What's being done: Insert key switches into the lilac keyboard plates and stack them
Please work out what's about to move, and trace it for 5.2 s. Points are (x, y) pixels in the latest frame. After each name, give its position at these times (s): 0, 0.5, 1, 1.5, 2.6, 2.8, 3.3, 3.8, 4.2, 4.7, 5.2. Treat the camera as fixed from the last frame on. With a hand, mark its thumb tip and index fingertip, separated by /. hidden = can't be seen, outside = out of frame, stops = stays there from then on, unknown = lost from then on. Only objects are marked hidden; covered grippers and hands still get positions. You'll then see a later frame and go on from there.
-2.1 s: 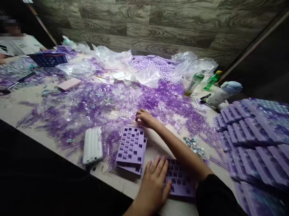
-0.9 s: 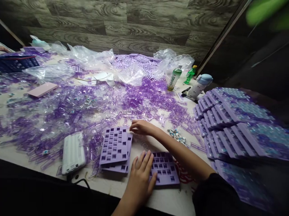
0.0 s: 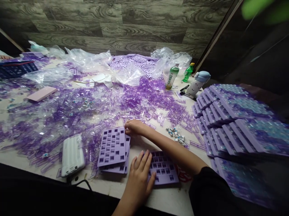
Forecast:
lilac keyboard plate with switches: (159, 168) (158, 168) (158, 168) (157, 170) (158, 175) (159, 175) (158, 175) (158, 175) (158, 174) stops
empty lilac keyboard plate: (112, 146) (112, 146) (114, 153) stops
left hand: (151, 171)/(152, 155) (134, 158)/(129, 144) (124, 168)/(126, 157) (144, 170)/(148, 158) (148, 162)/(148, 155) (148, 162)/(150, 157) (148, 162)/(150, 156) (149, 161)/(151, 157) (146, 162)/(149, 156) (140, 152)/(139, 142) (147, 157)/(149, 150)
right hand: (126, 131)/(125, 131) (125, 131)/(126, 130) (138, 134)/(136, 132) (151, 134)/(146, 131) (155, 159)/(154, 157) (155, 160)/(152, 155) (155, 160)/(154, 158) (154, 160)/(153, 158) (151, 149)/(148, 145) (144, 148)/(141, 142) (154, 158)/(152, 153)

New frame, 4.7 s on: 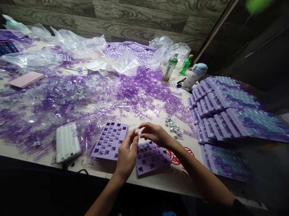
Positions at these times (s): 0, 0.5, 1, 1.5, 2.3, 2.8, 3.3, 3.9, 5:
lilac keyboard plate with switches: (152, 157) (152, 158) (151, 157) (153, 158) (152, 162) (152, 149) (147, 151) (148, 154) (159, 160)
left hand: (137, 138)/(136, 130) (143, 143)/(145, 137) (143, 152)/(150, 143) (143, 154)/(148, 144) (143, 152)/(148, 144) (144, 152)/(143, 139) (150, 157)/(146, 147) (149, 160)/(145, 152) (148, 140)/(148, 146)
right hand: (141, 135)/(138, 129) (150, 144)/(148, 140) (149, 146)/(147, 142) (148, 145)/(149, 143) (148, 149)/(148, 145) (152, 151)/(153, 144) (150, 153)/(152, 145) (152, 153)/(152, 149) (168, 137)/(163, 136)

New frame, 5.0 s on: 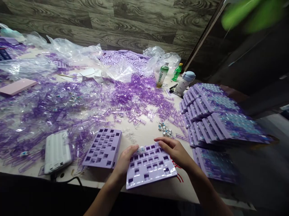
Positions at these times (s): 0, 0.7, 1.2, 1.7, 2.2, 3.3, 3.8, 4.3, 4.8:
lilac keyboard plate with switches: (149, 165) (146, 155) (147, 158) (149, 164) (146, 165) (143, 166) stops
left hand: (139, 145)/(141, 151) (143, 161)/(141, 150) (146, 162)/(144, 157) (145, 154)/(145, 149) (140, 154)/(142, 149) (138, 154)/(140, 149) (137, 157)/(138, 148) (139, 145)/(134, 137) (136, 160)/(142, 151)
right hand: (159, 142)/(155, 141) (159, 157)/(156, 143) (155, 154)/(153, 148) (159, 129)/(159, 124) (160, 128)/(159, 125) (145, 153)/(143, 150) (135, 140)/(134, 140) (142, 153)/(139, 145) (142, 154)/(141, 150)

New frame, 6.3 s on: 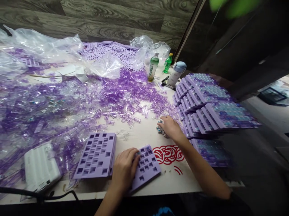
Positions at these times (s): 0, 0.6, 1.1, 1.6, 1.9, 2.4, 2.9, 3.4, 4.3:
lilac keyboard plate with switches: (142, 168) (139, 169) (136, 172) (139, 170) (139, 170) (139, 169) (138, 168) (135, 171) (139, 167)
small key switch: hidden (145, 135) (137, 150) (138, 153) (138, 154) hidden hidden hidden hidden
left hand: (137, 156)/(139, 152) (134, 155)/(134, 146) (136, 150)/(139, 148) (135, 156)/(134, 148) (136, 156)/(137, 151) (134, 158)/(137, 151) (134, 156)/(137, 149) (134, 148)/(127, 140) (134, 161)/(141, 151)
right hand: (159, 123)/(159, 119) (146, 138)/(142, 129) (140, 153)/(137, 149) (141, 152)/(139, 151) (140, 153)/(138, 152) (125, 138)/(122, 132) (128, 138)/(127, 136) (139, 155)/(135, 148) (140, 153)/(140, 152)

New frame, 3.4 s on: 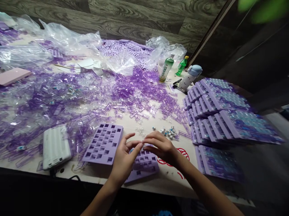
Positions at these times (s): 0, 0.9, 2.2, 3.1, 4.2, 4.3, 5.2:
lilac keyboard plate with switches: (141, 163) (143, 162) (143, 161) (150, 153) (149, 156) (149, 155) (146, 160)
left hand: (142, 143)/(135, 134) (138, 156)/(147, 148) (138, 155)/(144, 143) (138, 159)/(135, 147) (137, 157)/(132, 139) (137, 157)/(132, 139) (132, 150)/(138, 145)
right hand: (146, 149)/(143, 142) (145, 149)/(145, 148) (148, 144)/(146, 141) (141, 153)/(138, 152) (139, 128)/(137, 126) (139, 129)/(137, 126) (135, 154)/(130, 148)

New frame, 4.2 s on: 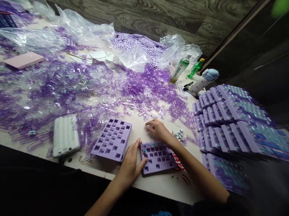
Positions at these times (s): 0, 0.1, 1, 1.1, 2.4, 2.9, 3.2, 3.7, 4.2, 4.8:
left hand: (144, 156)/(141, 138) (144, 156)/(141, 138) (144, 150)/(149, 145) (146, 151)/(147, 148) (143, 149)/(143, 142) (142, 150)/(139, 141) (137, 156)/(144, 144) (147, 166)/(150, 150) (144, 162)/(145, 154) (148, 165)/(143, 147)
right hand: (147, 128)/(145, 125) (147, 128)/(145, 125) (148, 154)/(143, 148) (147, 155)/(144, 150) (148, 156)/(144, 154) (149, 155)/(146, 148) (148, 165)/(143, 157) (147, 165)/(147, 164) (185, 113)/(179, 115) (157, 158)/(153, 154)

